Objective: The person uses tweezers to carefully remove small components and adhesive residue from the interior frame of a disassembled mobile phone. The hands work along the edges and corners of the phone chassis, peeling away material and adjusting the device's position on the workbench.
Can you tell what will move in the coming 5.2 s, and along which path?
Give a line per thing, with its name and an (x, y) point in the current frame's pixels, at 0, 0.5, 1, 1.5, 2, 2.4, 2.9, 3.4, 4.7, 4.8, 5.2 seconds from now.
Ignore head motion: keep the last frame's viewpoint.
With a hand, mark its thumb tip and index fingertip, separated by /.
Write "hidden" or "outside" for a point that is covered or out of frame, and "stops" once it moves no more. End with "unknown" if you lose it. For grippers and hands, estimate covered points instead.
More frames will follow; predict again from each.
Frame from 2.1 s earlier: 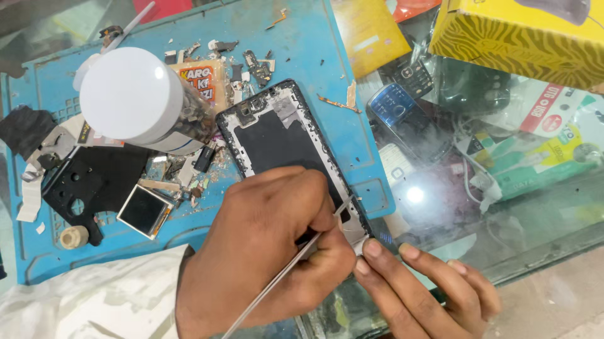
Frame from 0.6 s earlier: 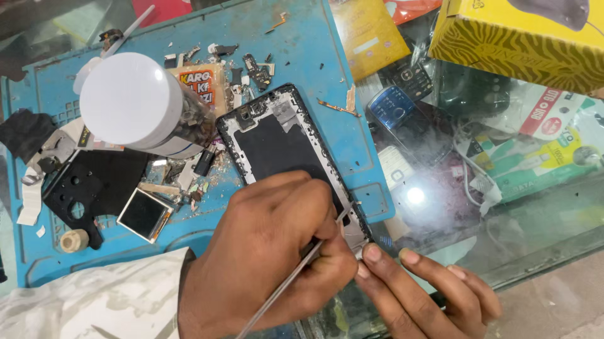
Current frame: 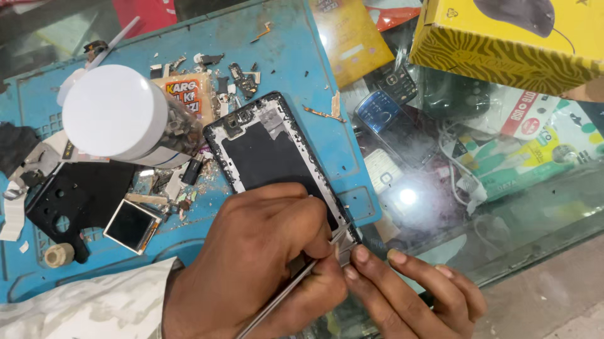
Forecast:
metal tweezers: (294, 282) (294, 272) (300, 282) (287, 275) (291, 282) (289, 273) (298, 281) (296, 283) (282, 289) (275, 286) (278, 290)
left hand: (330, 279)/(301, 266) (331, 254)/(303, 245) (334, 275)/(298, 262) (329, 258)/(300, 249) (332, 270)/(301, 260) (336, 257)/(311, 246) (336, 267)/(310, 257) (337, 270)/(309, 258) (344, 266)/(312, 254) (345, 260)/(316, 249) (338, 260)/(315, 253)
right hand: (364, 291)/(357, 269) (367, 296)/(354, 270) (362, 287)/(354, 268) (364, 290)/(357, 268) (368, 286)/(356, 265) (367, 289)/(356, 266) (367, 289)/(356, 266) (365, 290)/(354, 266) (371, 291)/(358, 267) (373, 295)/(356, 268) (376, 297)/(358, 269)

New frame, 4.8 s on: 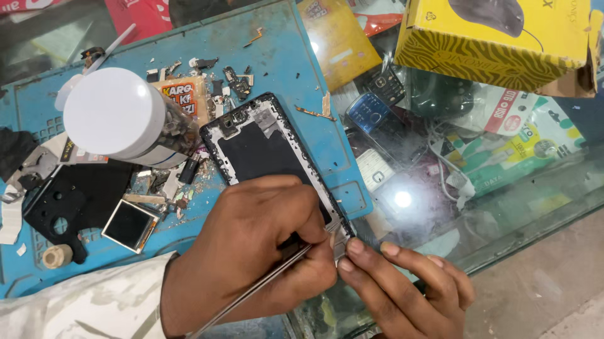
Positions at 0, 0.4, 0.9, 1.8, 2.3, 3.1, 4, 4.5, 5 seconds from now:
metal tweezers: (267, 280) (270, 285) (268, 282) (270, 274) (268, 273) (266, 269) (239, 267) (217, 264) (226, 283)
left hand: (334, 253)/(306, 243) (328, 255)/(305, 247) (325, 255)/(297, 247) (326, 240)/(300, 236) (326, 246)/(298, 236) (322, 238)/(297, 227) (309, 230)/(287, 226) (304, 226)/(287, 223) (306, 249)/(280, 248)
right hand: (364, 289)/(347, 264) (367, 291)/(349, 265) (363, 290)/(349, 267) (362, 288)/(348, 265) (362, 291)/(349, 266) (359, 289)/(348, 267) (342, 210)/(354, 207) (339, 227)/(357, 211) (344, 244)/(347, 225)

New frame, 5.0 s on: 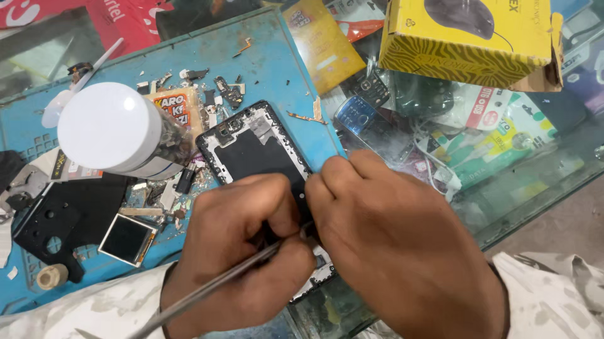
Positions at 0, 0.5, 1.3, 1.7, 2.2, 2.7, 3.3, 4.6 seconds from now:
metal tweezers: (222, 280) (228, 282) (216, 287) (225, 283) (225, 288) (245, 281) (270, 284) (298, 286)
left hand: (298, 242)/(272, 242) (302, 257)/(272, 254) (295, 252)/(268, 249) (300, 254)/(271, 249) (294, 255)/(271, 252) (306, 250)/(285, 240) (325, 261)/(304, 254) (329, 269)/(302, 259)
right hand: (334, 235)/(336, 217) (335, 239)/(339, 225) (393, 209)/(399, 193) (397, 199)/(391, 200) (390, 200)/(374, 187) (352, 285)/(353, 222) (351, 279)/(370, 236) (348, 268)/(360, 249)

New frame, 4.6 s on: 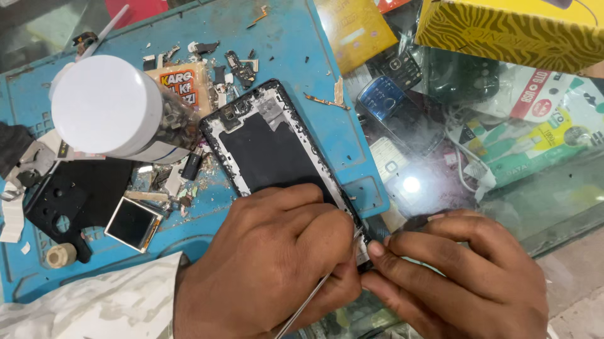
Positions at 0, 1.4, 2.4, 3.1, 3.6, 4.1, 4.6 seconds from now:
metal tweezers: (312, 294) (325, 284) (314, 291) (280, 287) (288, 286) (291, 289) (309, 286)
left hand: (348, 275)/(319, 265) (348, 282)/(326, 261) (334, 274)/(338, 252) (339, 271)/(313, 259) (348, 259)/(320, 250) (348, 272)/(318, 259) (353, 276)/(326, 266)

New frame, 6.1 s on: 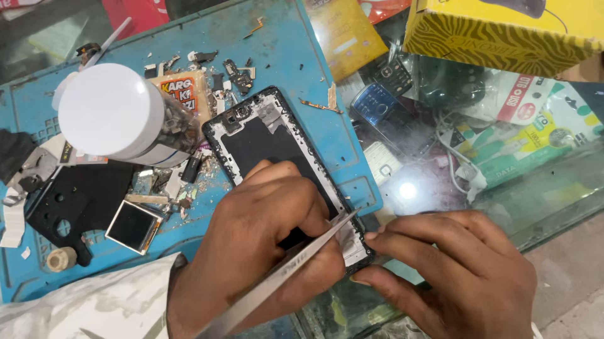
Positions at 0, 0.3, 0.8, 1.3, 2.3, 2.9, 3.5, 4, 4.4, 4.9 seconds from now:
metal tweezers: (279, 276) (274, 275) (293, 283) (295, 284) (299, 283) (295, 284) (307, 291) (289, 278) (274, 269) (276, 267)
left hand: (341, 255)/(306, 246) (340, 258)/(306, 246) (341, 260)/(315, 251) (343, 256)/(311, 249) (333, 268)/(311, 251) (343, 264)/(317, 250) (346, 271)/(321, 253) (342, 251)/(314, 242) (331, 244)/(307, 237) (333, 242)/(311, 238)
right hand: (360, 272)/(381, 237) (362, 275)/(377, 245) (360, 273)/(375, 246) (362, 274)/(376, 245) (360, 272)/(374, 244) (360, 272)/(375, 245) (362, 271)/(375, 247) (362, 270)/(374, 240) (371, 233)/(378, 214) (360, 239)/(381, 224)

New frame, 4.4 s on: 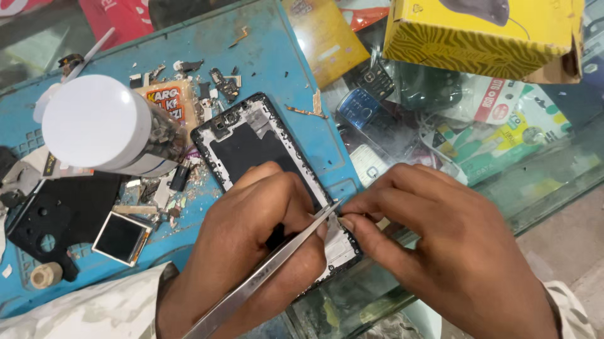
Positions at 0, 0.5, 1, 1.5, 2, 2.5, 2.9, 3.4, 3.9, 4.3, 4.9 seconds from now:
left hand: (317, 246)/(293, 240) (319, 244)/(296, 241) (315, 240)/(292, 232) (319, 240)/(300, 231) (315, 247)/(294, 236) (315, 246)/(299, 235) (314, 243)/(303, 232) (316, 248)/(297, 234) stops
right hand: (356, 234)/(363, 215) (346, 241)/(366, 225) (340, 230)/(364, 225) (354, 222)/(370, 212) (353, 231)/(359, 212) (350, 226)/(365, 222) (349, 217)/(358, 214) (337, 222)/(359, 211) (353, 222)/(356, 211) (354, 232)/(356, 215) (342, 212)/(349, 206)

